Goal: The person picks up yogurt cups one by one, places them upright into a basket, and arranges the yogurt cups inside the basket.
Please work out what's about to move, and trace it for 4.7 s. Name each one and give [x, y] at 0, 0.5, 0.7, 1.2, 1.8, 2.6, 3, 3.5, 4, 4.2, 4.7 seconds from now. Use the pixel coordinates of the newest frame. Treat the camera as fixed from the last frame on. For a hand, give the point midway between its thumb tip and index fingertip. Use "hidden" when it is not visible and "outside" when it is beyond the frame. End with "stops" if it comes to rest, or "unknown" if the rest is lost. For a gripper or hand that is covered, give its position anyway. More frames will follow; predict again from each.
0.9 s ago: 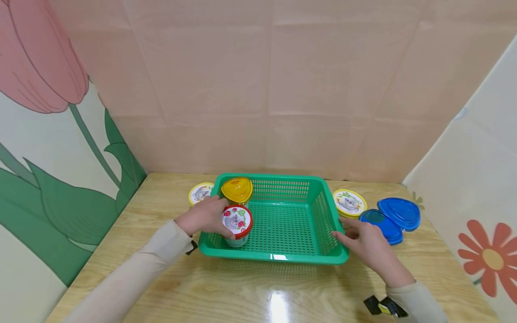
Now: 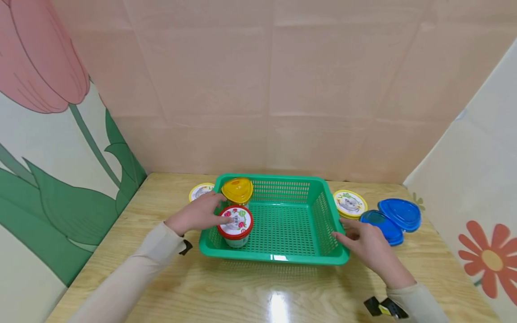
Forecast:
left hand: [239, 211] [215, 194] [208, 193] [208, 195] [212, 196] [213, 196] [213, 196] [212, 197] [208, 197] [207, 197] [203, 193]

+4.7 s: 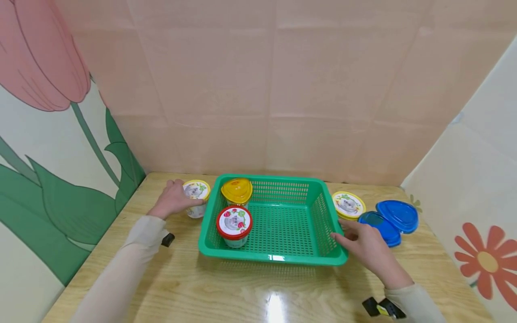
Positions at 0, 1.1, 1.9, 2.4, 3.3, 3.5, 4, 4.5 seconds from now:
yogurt cup with yellow-rimmed round lid: [196, 197] [192, 187] [193, 181] [195, 177] [202, 172] [205, 172] [213, 170] [222, 169]
left hand: [203, 193] [198, 185] [200, 178] [201, 174] [209, 169] [212, 167] [220, 165] [230, 165]

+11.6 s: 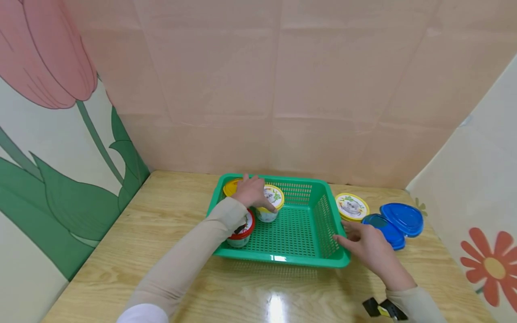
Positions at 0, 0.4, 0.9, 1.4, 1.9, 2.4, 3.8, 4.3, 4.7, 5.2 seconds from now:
left hand: [280, 201] [280, 199] [280, 199] [280, 199] [282, 190] [264, 176] [227, 202] stops
right hand: [347, 230] [346, 230] [346, 229] [346, 230] [347, 231] [346, 231] [347, 230] [347, 229] [355, 226] [378, 223]

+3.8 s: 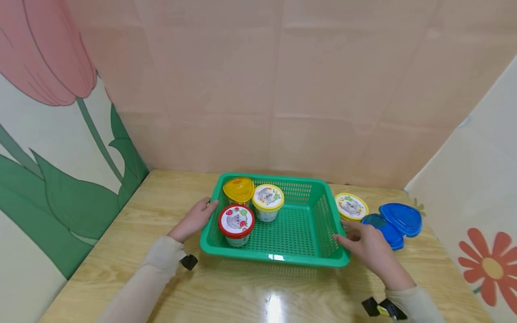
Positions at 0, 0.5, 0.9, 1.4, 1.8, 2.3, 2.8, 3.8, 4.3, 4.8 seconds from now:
yogurt cup with blue triangular lid: [380, 234] [380, 234] [380, 234] [380, 234] [380, 234] [377, 236] [376, 236] [375, 234] [375, 229] [374, 225]
right hand: [346, 230] [346, 229] [355, 226] [377, 223] [392, 226] [393, 231] [392, 231] [391, 227] [389, 224] [390, 221]

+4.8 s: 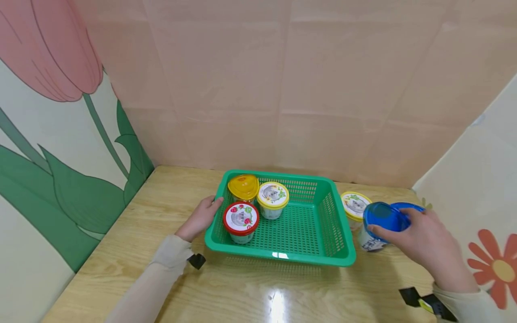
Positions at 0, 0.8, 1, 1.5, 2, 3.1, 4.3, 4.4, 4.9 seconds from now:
yogurt cup with blue triangular lid: [382, 225] [378, 218] [376, 216] [375, 213] [376, 208] [355, 203] [320, 207] [316, 208] [301, 212]
right hand: [398, 221] [391, 213] [390, 212] [389, 209] [388, 203] [363, 195] [332, 202] [327, 203] [310, 207]

